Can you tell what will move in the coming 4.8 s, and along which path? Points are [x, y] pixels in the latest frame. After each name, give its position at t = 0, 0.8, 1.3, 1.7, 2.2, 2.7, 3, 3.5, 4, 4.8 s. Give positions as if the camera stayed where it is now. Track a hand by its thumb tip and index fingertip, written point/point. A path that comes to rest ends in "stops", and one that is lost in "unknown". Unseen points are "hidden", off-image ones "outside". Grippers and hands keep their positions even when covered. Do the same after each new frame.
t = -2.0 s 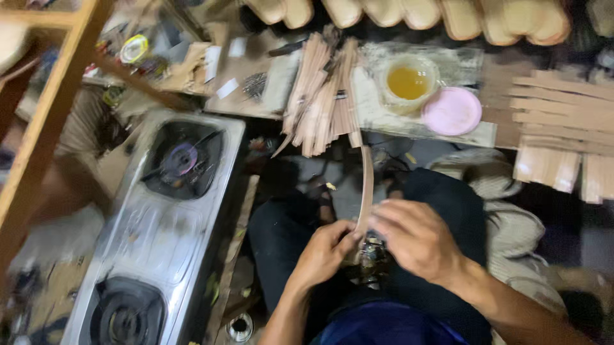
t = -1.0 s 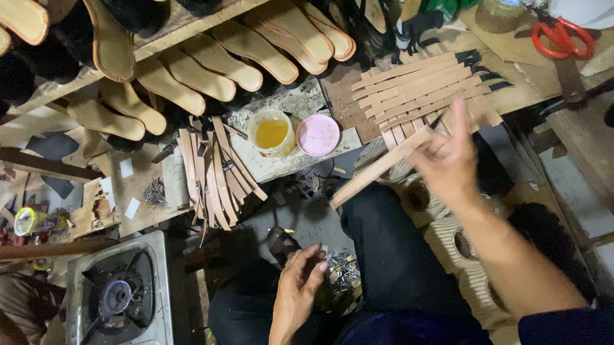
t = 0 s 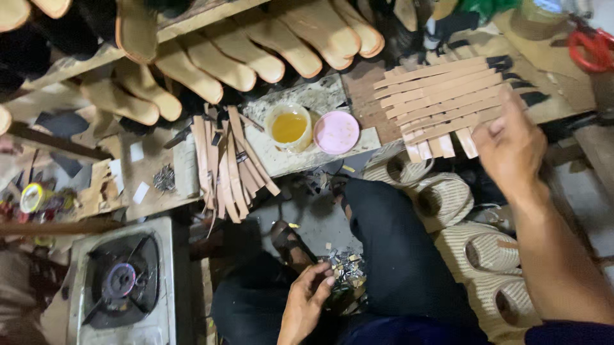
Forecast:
tan strap with black tip: [251, 158] [249, 151] [272, 252] [266, 263] [291, 300] [291, 289] [296, 285] [294, 280] [294, 247] [240, 252]
left hand: [331, 279]/[330, 266] [305, 279]/[306, 266] [236, 237]/[245, 219] [223, 250]/[231, 238] [269, 263]/[274, 259] [276, 251]/[280, 237] [285, 251]/[286, 234] [276, 249]/[276, 233] [323, 270]/[324, 266] [260, 250]/[262, 251]
right hand: [478, 125]/[505, 90] [271, 171]/[264, 134] [318, 272]/[294, 235] [317, 260]/[289, 234] [290, 133]/[294, 110] [292, 255]/[269, 238] [302, 242]/[273, 234] [300, 247]/[284, 228] [297, 244]/[277, 205] [302, 248]/[273, 242]

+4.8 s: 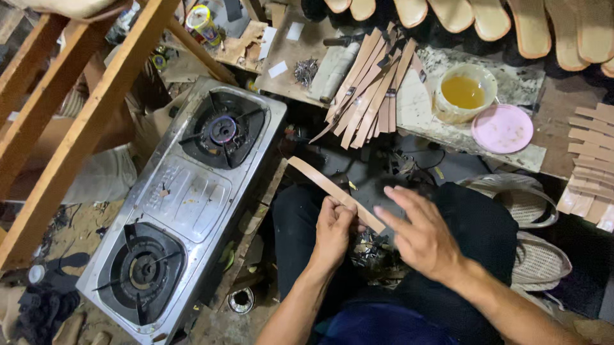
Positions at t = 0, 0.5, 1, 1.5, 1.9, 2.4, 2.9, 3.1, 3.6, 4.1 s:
tan strap with black tip: [336, 195] [339, 191] [340, 201] [379, 221] [509, 218] [610, 183] outside stops
left hand: [352, 205]/[350, 205] [362, 207]/[360, 206] [356, 210]/[357, 205] [385, 248]/[391, 238] [369, 242]/[370, 231] [367, 256]/[363, 245] [372, 253]/[366, 243] [371, 252]/[366, 242] [374, 252]/[369, 244] [374, 254]/[371, 243]
right hand: [397, 231]/[380, 209] [397, 238]/[381, 216] [415, 237]/[391, 221] [405, 248]/[404, 222] [509, 232]/[532, 199] outside [478, 183]/[485, 156] [422, 165]/[424, 137] [403, 105]/[400, 69] [400, 106]/[411, 72]

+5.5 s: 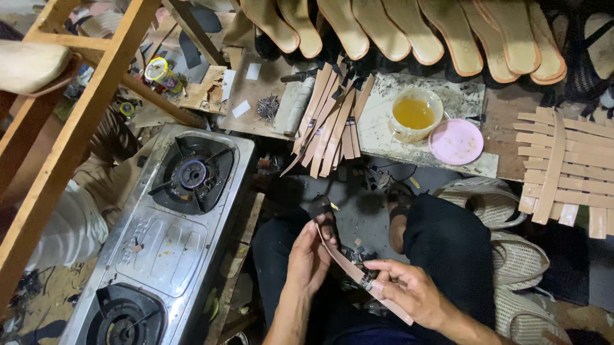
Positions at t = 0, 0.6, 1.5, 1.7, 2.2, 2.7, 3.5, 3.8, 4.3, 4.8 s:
tan strap with black tip: [361, 277] [347, 278] [365, 285] [367, 288] [360, 286] [362, 254] [321, 233] [322, 223] [324, 222] [330, 229]
left hand: [311, 221]/[325, 216] [332, 247]/[337, 235] [355, 257]/[362, 247] [356, 258]/[363, 246] [345, 260]/[350, 242] [377, 281]/[376, 267] [342, 249]/[343, 247] [338, 234]/[341, 231] [350, 236]/[351, 235] [342, 237]/[347, 233]
right hand: [378, 289]/[365, 265] [402, 147]/[413, 119] [375, 261]/[365, 239] [381, 262]/[363, 246] [375, 267]/[375, 239] [363, 258]/[369, 215] [414, 141]/[427, 136] [374, 249]/[366, 230] [384, 259]/[362, 238] [397, 256]/[379, 243]

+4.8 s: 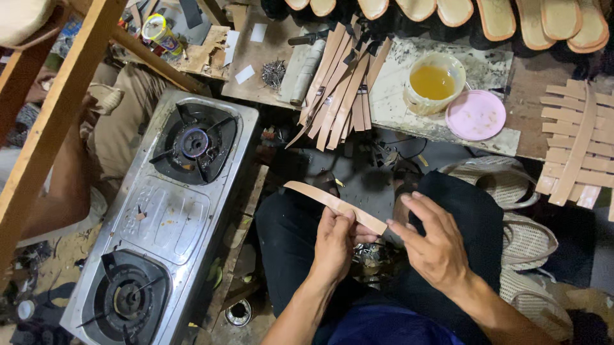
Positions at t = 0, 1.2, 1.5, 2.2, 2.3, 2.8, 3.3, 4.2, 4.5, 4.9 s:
tan strap with black tip: [337, 204] outside [602, 158] stops
tan strap with black tip and buckle: hidden hidden hidden [337, 103] [337, 103] [334, 85] [329, 117] [337, 247] [352, 253] [367, 262]
left hand: [349, 212]/[354, 209] [373, 262]/[373, 259] [368, 261]/[368, 259] [366, 214]/[362, 214] [363, 190]/[359, 187] [349, 80]/[342, 69] [348, 98]/[345, 100] [332, 216]/[334, 210] [348, 217]/[352, 205] [367, 228]/[370, 211]
right hand: [406, 233]/[388, 220] outside [594, 180]/outside [436, 237]/[439, 221] [434, 235]/[437, 221] [432, 230]/[435, 216] [430, 227]/[434, 214] [425, 99]/[442, 84] [396, 196]/[394, 179] [392, 229]/[375, 210]

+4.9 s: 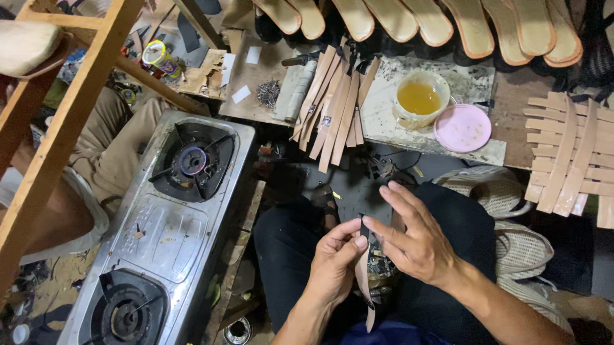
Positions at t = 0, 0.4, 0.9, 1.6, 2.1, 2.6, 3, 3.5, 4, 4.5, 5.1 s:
tan strap with black tip and buckle: [362, 273] [357, 282] [354, 282] [370, 235] [337, 224] [323, 213] [315, 203] [336, 200] [340, 204] [335, 203] [341, 207]
left hand: [361, 240]/[363, 223] [364, 251]/[369, 227] [364, 251]/[370, 233] [368, 243]/[365, 218] [365, 250]/[374, 248] [350, 229]/[356, 223] [343, 219]/[350, 215] [365, 226]/[371, 222] [355, 221]/[356, 225] [355, 218]/[359, 221] [359, 221]/[362, 224]
right hand: [384, 239]/[366, 221] [391, 233]/[371, 223] [400, 230]/[383, 215] [377, 256]/[390, 214] [414, 139]/[425, 106] [410, 123]/[427, 115] [380, 247]/[361, 227] [375, 246]/[373, 222] [385, 241]/[382, 220] [389, 249]/[374, 226] [398, 248]/[375, 237]

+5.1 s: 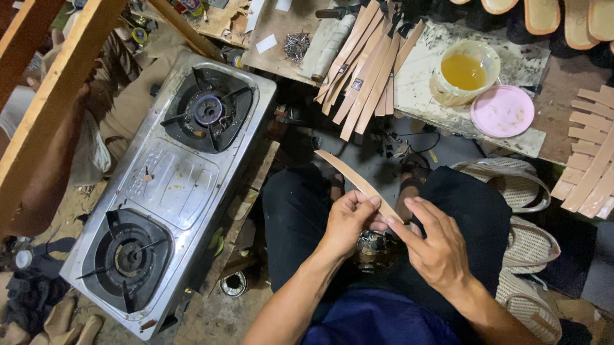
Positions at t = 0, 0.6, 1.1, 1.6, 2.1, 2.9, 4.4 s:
tan strap with black tip and buckle: [358, 182] [387, 189] [368, 219] [360, 210] [366, 221] [368, 230] [364, 207]
left hand: [375, 199]/[376, 202] [374, 201]/[376, 183] [353, 171]/[356, 170] [361, 185]/[358, 183] [368, 185]/[374, 177] [369, 190]/[375, 181] [352, 177]/[353, 166]
right hand: [412, 230]/[391, 217] [395, 224]/[410, 184] [407, 193]/[412, 167] [450, 102]/[465, 88] [396, 196]/[377, 176] [411, 174]/[397, 164] [371, 234]/[377, 202]

